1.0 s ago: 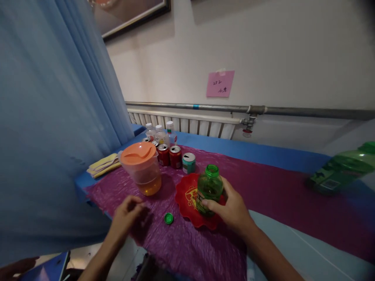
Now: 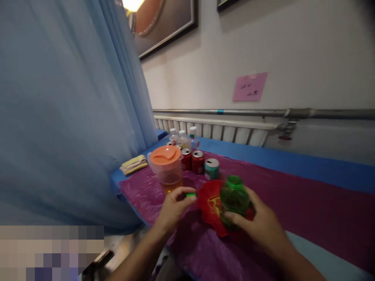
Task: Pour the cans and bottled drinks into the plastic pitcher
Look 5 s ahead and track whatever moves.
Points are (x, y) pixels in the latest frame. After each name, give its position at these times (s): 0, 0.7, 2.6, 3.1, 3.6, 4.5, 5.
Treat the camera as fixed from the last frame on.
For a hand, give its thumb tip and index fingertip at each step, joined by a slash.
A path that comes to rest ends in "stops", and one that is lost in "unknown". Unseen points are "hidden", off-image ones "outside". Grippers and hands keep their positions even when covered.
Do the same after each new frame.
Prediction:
green plastic tea bottle: (234, 202) (228, 200) outside outside stops
green bottle cap: hidden (231, 176) outside stops
clear bottle with red and green label: (194, 140) (194, 140) (194, 140) (194, 140) (194, 140) (221, 131) (266, 183)
white bottle cap: (193, 129) (193, 129) (193, 129) (193, 129) (193, 129) (220, 144) (260, 167)
right hand: (226, 208)/(229, 183) (232, 220)/(230, 188) unknown

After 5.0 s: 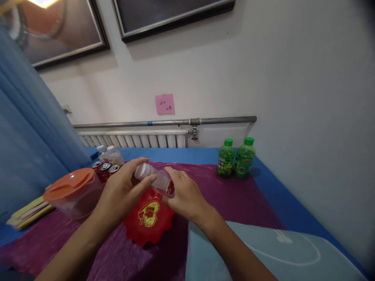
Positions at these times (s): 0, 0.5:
white bottle cap: (142, 172) (101, 210)
left hand: (153, 176)/(148, 160) (111, 217)/(107, 201)
right hand: (166, 192)/(164, 166) (164, 195)/(159, 172)

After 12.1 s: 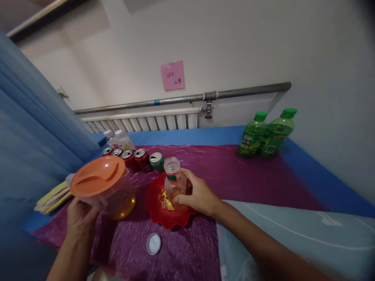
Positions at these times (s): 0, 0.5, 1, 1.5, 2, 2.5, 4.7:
clear plastic pitcher with orange lid: (105, 189) (100, 192) (96, 193) (96, 193) (96, 193) (96, 193) hidden
clear bottle with red and green label: (176, 183) (174, 187) (174, 186) (173, 188) (171, 190) (170, 189) (228, 143)
white bottle cap: (154, 244) (154, 244) (154, 244) (152, 243) (132, 198) (158, 176) (220, 123)
left hand: (84, 186)/(87, 177) (83, 189)/(85, 182) (105, 232)/(101, 233) (160, 242)/(158, 234) (135, 200)/(131, 191) (157, 182)/(147, 178) (241, 140)/(225, 135)
right hand: (177, 198)/(173, 173) (175, 202)/(172, 175) (176, 202)/(172, 175) (176, 204)/(171, 176) (176, 208)/(169, 179) (175, 209)/(170, 182) unknown

